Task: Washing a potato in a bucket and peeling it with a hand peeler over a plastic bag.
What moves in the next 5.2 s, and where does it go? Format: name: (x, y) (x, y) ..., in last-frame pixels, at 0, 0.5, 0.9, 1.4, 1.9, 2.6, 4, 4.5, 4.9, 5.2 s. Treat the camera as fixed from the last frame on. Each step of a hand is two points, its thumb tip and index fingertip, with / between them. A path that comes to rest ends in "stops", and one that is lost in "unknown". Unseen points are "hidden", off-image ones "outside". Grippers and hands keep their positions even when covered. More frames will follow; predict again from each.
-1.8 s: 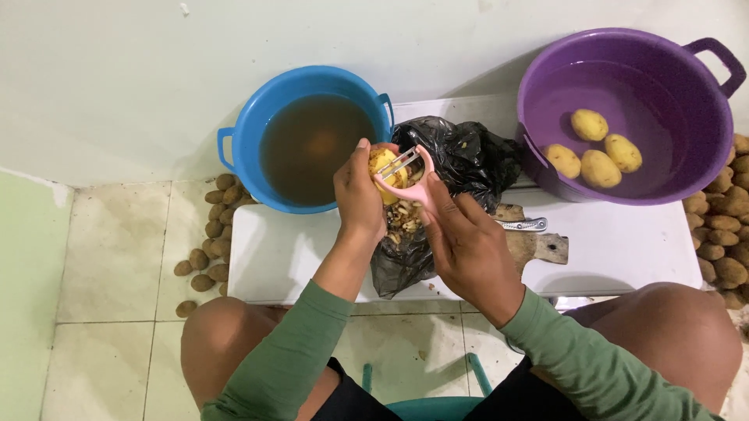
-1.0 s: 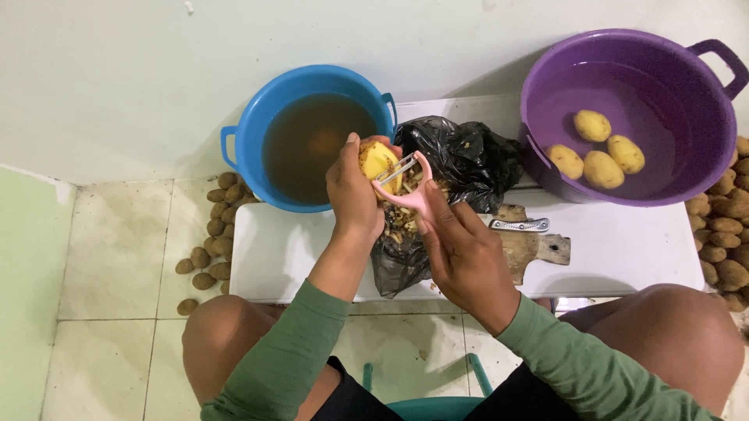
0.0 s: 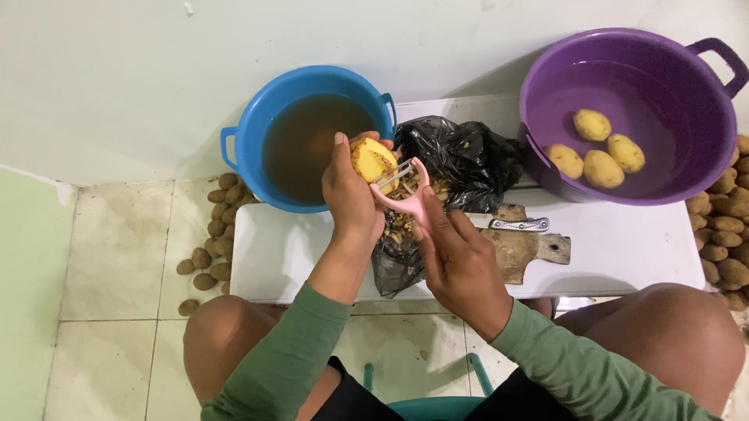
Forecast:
partly peeled potato: (374, 163) (370, 164) (325, 144) (365, 158) (372, 162) (377, 167) stops
pink hand peeler: (415, 205) (412, 208) (415, 210) (450, 192) (448, 179) (451, 179) (430, 202) (430, 203) stops
left hand: (338, 137)/(378, 136) (332, 138)/(369, 136) (277, 119)/(314, 110) (340, 129)/(362, 126) (350, 133)/(371, 131) (357, 135)/(380, 133) (356, 147)/(381, 135) stops
right hand: (425, 231)/(424, 193) (422, 235)/(421, 197) (424, 236)/(426, 201) (467, 202)/(456, 188) (472, 183)/(465, 183) (453, 198)/(460, 170) (441, 224)/(437, 192) (436, 228)/(435, 193) (433, 233)/(429, 195) (433, 233)/(429, 196)

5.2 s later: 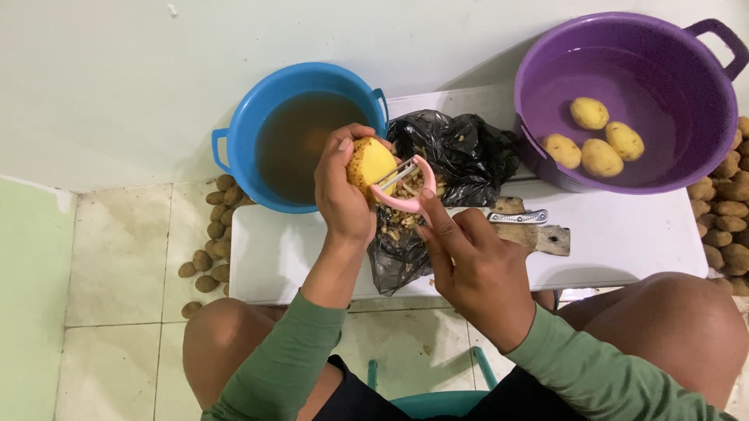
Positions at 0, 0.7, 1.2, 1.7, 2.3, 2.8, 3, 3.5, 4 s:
partly peeled potato: (371, 166) (377, 168) (375, 171) (374, 170) (363, 163) (363, 158) (373, 159) (358, 158) (352, 161)
left hand: (343, 146)/(373, 134) (351, 148)/(377, 139) (350, 149)/(377, 141) (348, 149)/(377, 142) (337, 140)/(363, 132) (345, 133)/(357, 124) (350, 135)/(369, 126) (325, 141)/(345, 129) (308, 149)/(331, 133)

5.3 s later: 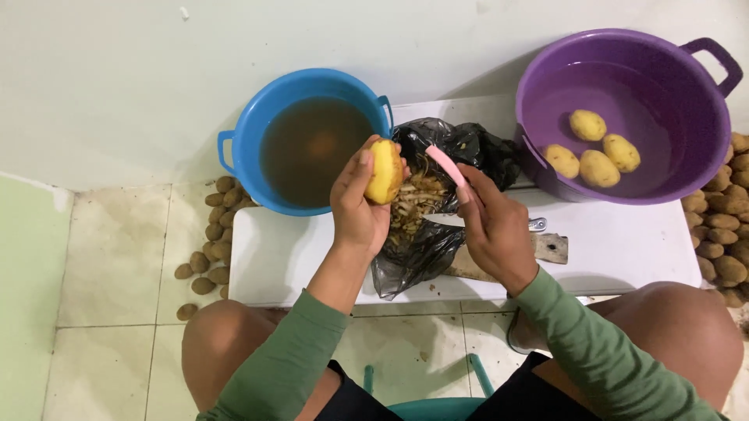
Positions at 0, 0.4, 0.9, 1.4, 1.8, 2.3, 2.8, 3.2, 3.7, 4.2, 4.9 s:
partly peeled potato: (384, 171) (390, 200) (408, 202) (401, 199) (395, 194) (384, 184) (384, 179) (393, 188) (382, 179) stops
pink hand peeler: (456, 177) (433, 202) (428, 205) (424, 207) (418, 208) stops
left hand: (366, 153)/(379, 138) (375, 176)/(392, 167) (382, 174)/(416, 181) (376, 170)/(408, 177) (368, 167)/(401, 181) (361, 160)/(389, 175) (358, 151)/(386, 165) (366, 158)/(396, 173) (358, 150)/(387, 163) (362, 152)/(389, 166) (362, 150)/(392, 168)
right hand: (465, 194)/(457, 168) (443, 227)/(439, 194) (433, 229)/(428, 193) (433, 231)/(427, 195) (426, 233)/(418, 196) (421, 239)/(416, 203) (429, 234)/(422, 199) (428, 228)/(421, 193) (426, 239)/(418, 201) (430, 230)/(422, 194) (425, 235)/(419, 196)

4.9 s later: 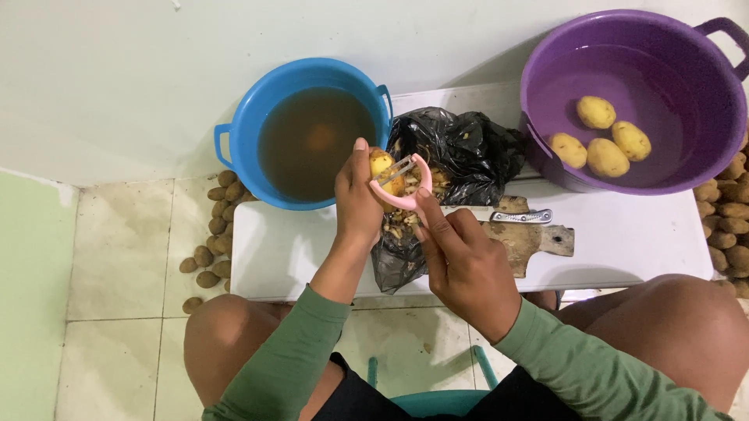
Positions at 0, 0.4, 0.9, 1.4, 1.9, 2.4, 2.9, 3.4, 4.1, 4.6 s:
partly peeled potato: (384, 173) (374, 170) (376, 174) (374, 172) (391, 169) (383, 170) (382, 169) (377, 165) (370, 160) (368, 159)
left hand: (359, 144)/(391, 162) (347, 141)/(378, 157) (345, 145)/(372, 158) (339, 142)/(371, 158) (371, 134)/(401, 150) (361, 139)/(383, 146) (359, 138)/(385, 145) (351, 133)/(380, 143) (342, 130)/(370, 141) (340, 129)/(367, 139)

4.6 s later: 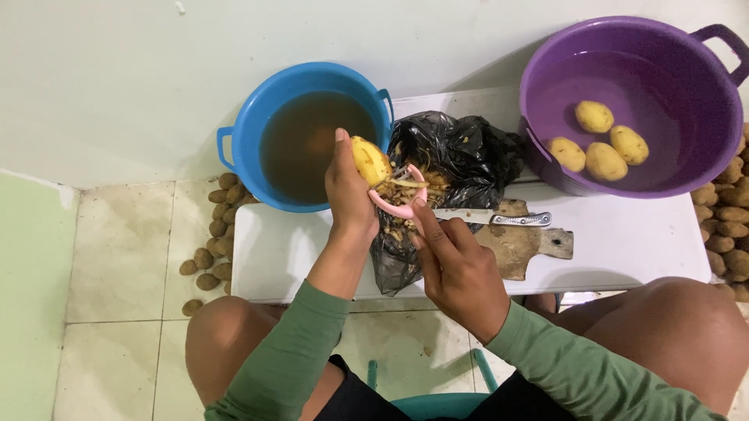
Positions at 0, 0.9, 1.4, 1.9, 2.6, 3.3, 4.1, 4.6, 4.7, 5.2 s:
partly peeled potato: (371, 161) (364, 161) (378, 172) (395, 175) (384, 166) (371, 163) (364, 161) (386, 173) (391, 178) (401, 187)
pink hand peeler: (413, 210) (446, 192) (461, 169) (427, 193) (423, 201) (415, 210) (452, 184) (461, 167) (455, 170) (432, 190)
left hand: (343, 132)/(370, 141) (335, 119)/(367, 140) (346, 137)/(380, 153) (364, 147)/(396, 156) (353, 140)/(384, 147) (333, 134)/(366, 145) (328, 126)/(366, 134) (365, 139)/(395, 142) (364, 144)/(401, 146) (367, 159)/(401, 162)
right hand: (421, 239)/(414, 199) (474, 210)/(455, 189) (469, 193)/(462, 160) (441, 220)/(430, 186) (434, 231)/(423, 193) (427, 239)/(414, 202) (478, 200)/(462, 184) (470, 186)/(466, 163) (469, 193)/(462, 166) (444, 218)/(434, 183)

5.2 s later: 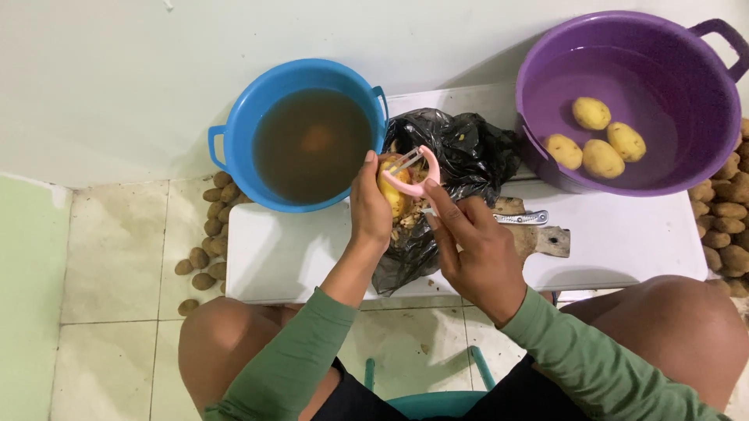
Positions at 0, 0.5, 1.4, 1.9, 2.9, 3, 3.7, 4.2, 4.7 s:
partly peeled potato: (394, 187) (389, 181) (386, 173) (383, 172) (374, 167) (374, 167) (361, 166) (376, 165) (368, 165)
pink hand peeler: (425, 191) (420, 193) (414, 199) (412, 202) (409, 207) (409, 208) (406, 214) (414, 209) (409, 208)
left hand: (360, 159)/(394, 161) (368, 149)/(400, 159) (359, 137)/(393, 156) (355, 137)/(390, 154) (348, 133)/(384, 151) (346, 133)/(380, 151) (333, 130)/(368, 145) (363, 130)/(387, 149) (344, 141)/(378, 149)
right hand: (437, 219)/(427, 184) (431, 224)/(421, 186) (425, 234)/(416, 193) (424, 239)/(415, 198) (419, 242)/(409, 203) (420, 242)/(408, 203) (418, 249)/(403, 211) (427, 241)/(414, 203) (421, 242)/(408, 205)

